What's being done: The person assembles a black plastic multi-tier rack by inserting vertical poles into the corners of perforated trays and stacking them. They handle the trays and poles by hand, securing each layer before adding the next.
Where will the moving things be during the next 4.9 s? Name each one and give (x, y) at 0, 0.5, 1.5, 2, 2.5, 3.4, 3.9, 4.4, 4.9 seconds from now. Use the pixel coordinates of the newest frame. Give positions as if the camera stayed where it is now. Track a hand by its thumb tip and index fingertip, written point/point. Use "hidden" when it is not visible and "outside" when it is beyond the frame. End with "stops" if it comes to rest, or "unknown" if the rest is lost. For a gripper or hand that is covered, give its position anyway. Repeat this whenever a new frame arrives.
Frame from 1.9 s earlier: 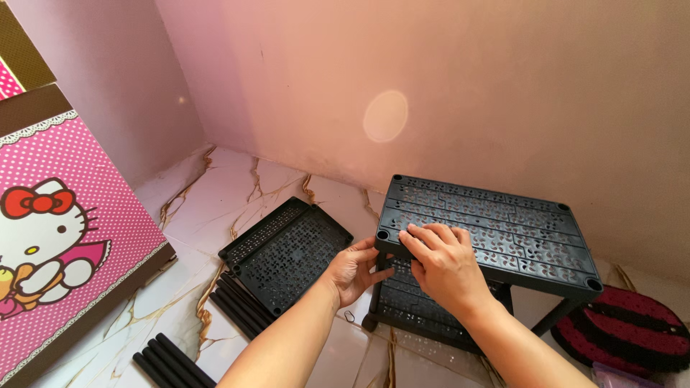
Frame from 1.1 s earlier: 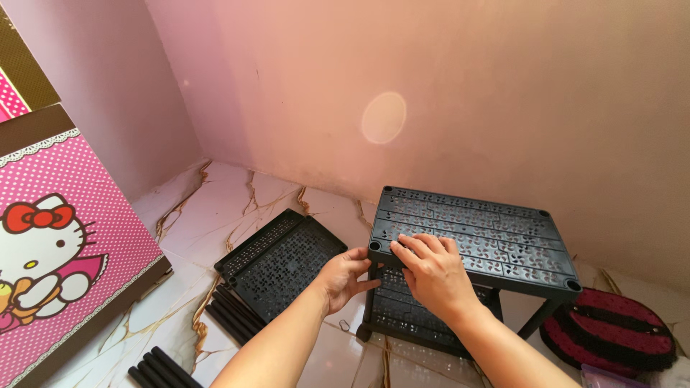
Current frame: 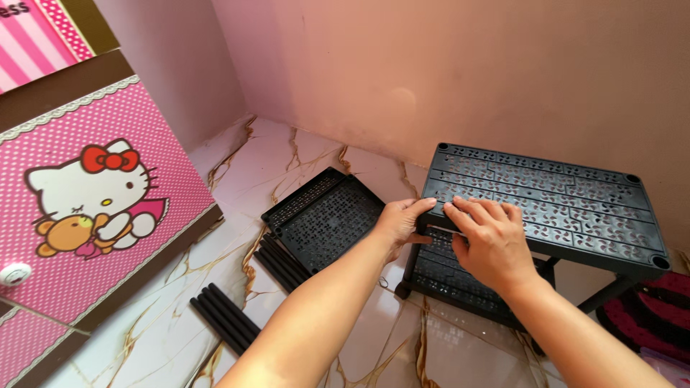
black plastic wheeled rack: (522, 232) (524, 235) (507, 233) (519, 228) (519, 231) (496, 219) (494, 218) (481, 219) (488, 218)
left hand: (431, 200)/(435, 209) (420, 193)/(428, 209) (434, 205)/(435, 227) (434, 195)/(431, 224) (434, 198)/(432, 212) (601, 260)/(577, 260) (603, 251)/(594, 260) (580, 268)/(582, 262) (584, 265)/(589, 262)
right hand: (457, 236)/(448, 206) (439, 229)/(429, 231) (453, 212)/(441, 218) (428, 233)/(422, 248) (618, 221)/(681, 193) (624, 228)/(604, 242) (614, 234)/(594, 243) (601, 239)/(583, 250) (606, 231)/(588, 252)

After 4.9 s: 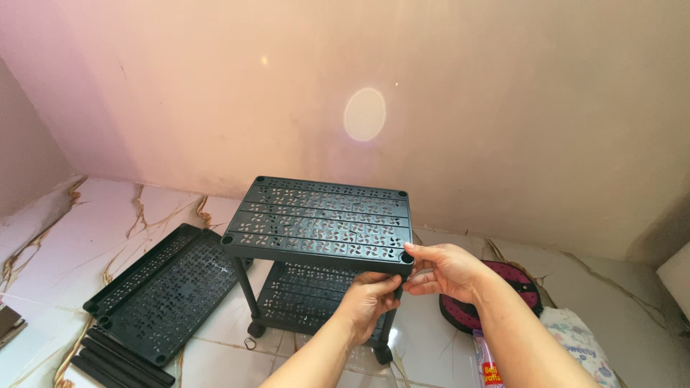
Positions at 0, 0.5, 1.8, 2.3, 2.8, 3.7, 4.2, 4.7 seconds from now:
black plastic wheeled rack: (320, 251) (320, 253) (326, 248) (325, 249) (328, 251) (349, 255) (340, 247) (317, 236)
left hand: (400, 278)/(405, 273) (406, 283)/(403, 278) (413, 261)/(414, 270) (414, 263)/(413, 266) (410, 276)/(407, 273) (335, 289)/(347, 296) (293, 254)/(302, 260) (252, 228)/(242, 224)
right hand: (410, 244)/(404, 264) (408, 249)/(403, 261) (417, 246)/(398, 269) (419, 248)/(401, 265) (445, 209)/(455, 203) (420, 228)/(412, 231) (398, 233)/(393, 242) (344, 234)/(340, 242)

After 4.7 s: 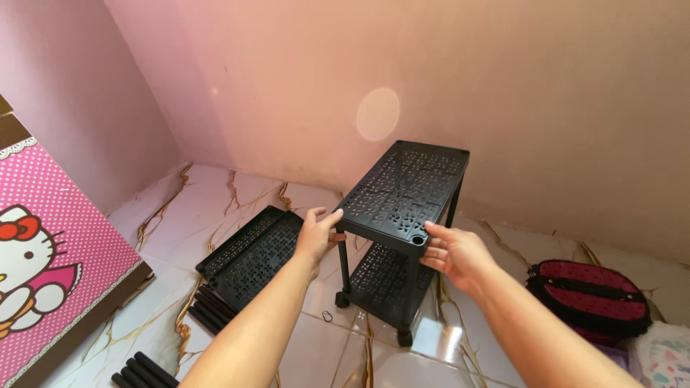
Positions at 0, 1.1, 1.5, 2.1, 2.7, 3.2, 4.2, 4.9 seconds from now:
black plastic wheeled rack: (400, 224) (397, 220) (396, 221) (398, 223) (400, 225) (397, 218) stops
left hand: (340, 212)/(328, 209) (411, 255)/(414, 247) (412, 251)/(417, 249) (405, 256)/(410, 246) (410, 258)/(412, 255) (406, 252)/(409, 244) (415, 255)/(417, 245) (416, 235)/(418, 233)

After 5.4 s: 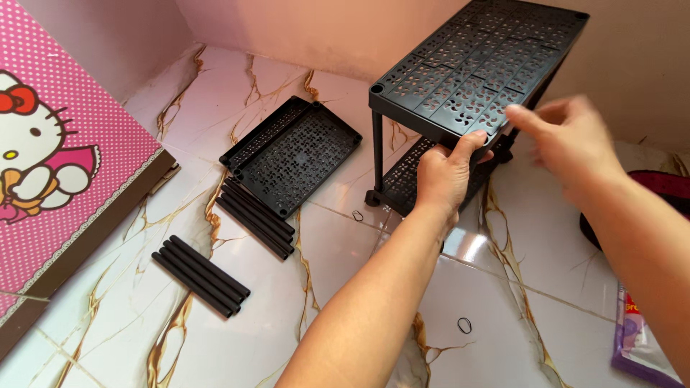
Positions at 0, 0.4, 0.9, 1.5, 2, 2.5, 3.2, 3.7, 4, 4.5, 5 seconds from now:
black plastic wheeled rack: (461, 102) (471, 98) (472, 105) (477, 120) (474, 132) (465, 137) (454, 138) (455, 139) (452, 140) (453, 137) (458, 137)
left hand: (481, 133)/(483, 137) (461, 118)/(469, 123) (460, 129)/(428, 114) (390, 136)/(398, 126) (367, 129)/(376, 136) (358, 137)/(320, 127) (588, 166)/(587, 154) (584, 165)/(586, 152) (573, 165)/(578, 156) (571, 141)/(570, 148) (586, 136)/(573, 158)
right hand: (513, 113)/(538, 120) (502, 157)/(475, 122) (502, 145)/(476, 114) (484, 154)/(477, 115) (573, 109)/(593, 89) (610, 112)/(595, 126) (599, 126)/(586, 149) (597, 131)/(582, 154) (595, 135)/(581, 156) (598, 131)/(576, 159) (612, 127)/(559, 160)

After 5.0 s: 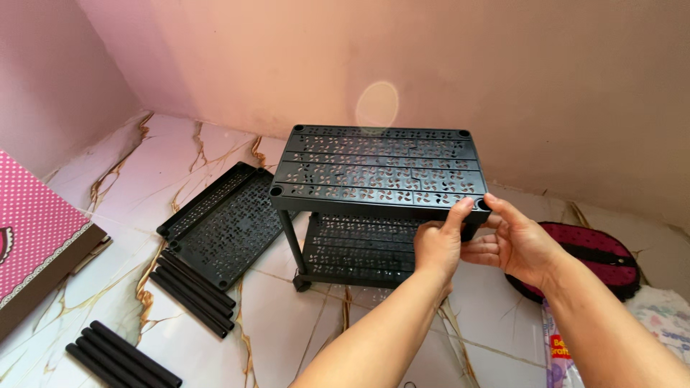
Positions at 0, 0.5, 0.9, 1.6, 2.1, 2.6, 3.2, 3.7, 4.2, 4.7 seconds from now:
black plastic wheeled rack: (373, 203) (379, 201) (384, 205) (409, 205) (422, 212) stops
small black rubber band: (288, 277) (288, 277) (288, 277) (288, 277) (288, 277) (288, 277) (290, 285) (322, 271) hidden hidden
small black rubber band: (410, 385) (410, 385) (410, 385) (410, 385) (410, 385) (397, 373) (384, 361) (341, 269) hidden hidden
left hand: (468, 203)/(468, 219) (464, 215)/(456, 237) (363, 160)/(371, 160) (307, 172)/(299, 155) (276, 231)/(275, 229) (290, 281)/(305, 259) (292, 293)/(293, 288) (341, 272)/(337, 267) (339, 276)/(340, 269) (333, 284)/(335, 284)
right hand: (490, 194)/(459, 220) (492, 199)/(475, 224) (511, 170)/(498, 180) (511, 198)/(506, 196) (405, 233)/(402, 225) outside/(407, 382) (389, 357)/(378, 351) (343, 269)/(341, 270) (384, 256)/(387, 250) (405, 264)/(409, 261)

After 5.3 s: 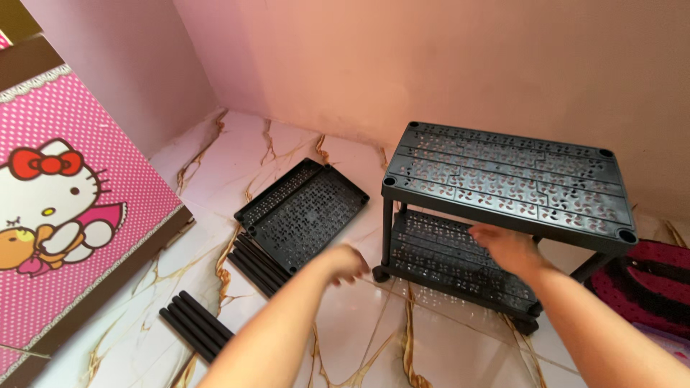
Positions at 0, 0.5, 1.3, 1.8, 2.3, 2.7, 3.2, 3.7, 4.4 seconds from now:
black plastic pole: (253, 273) (253, 273) (253, 273) (253, 273) (253, 273) (259, 276) (229, 252) (254, 183) (339, 49)
left hand: (367, 269)/(367, 270) (325, 184)/(321, 170) (268, 199)/(261, 191) (234, 226)/(231, 223) (235, 239)/(237, 235) (243, 238)/(241, 232) (220, 259)/(235, 234) (233, 203)/(226, 186) (363, 149)/(361, 137)
right hand: (474, 233)/(470, 230) (343, 262)/(340, 219) (278, 206)/(282, 162) (268, 262)/(271, 240) (292, 303)/(294, 300) (301, 313)/(303, 312) (280, 281)/(289, 278) (298, 179)/(306, 171) (342, 80)/(338, 73)

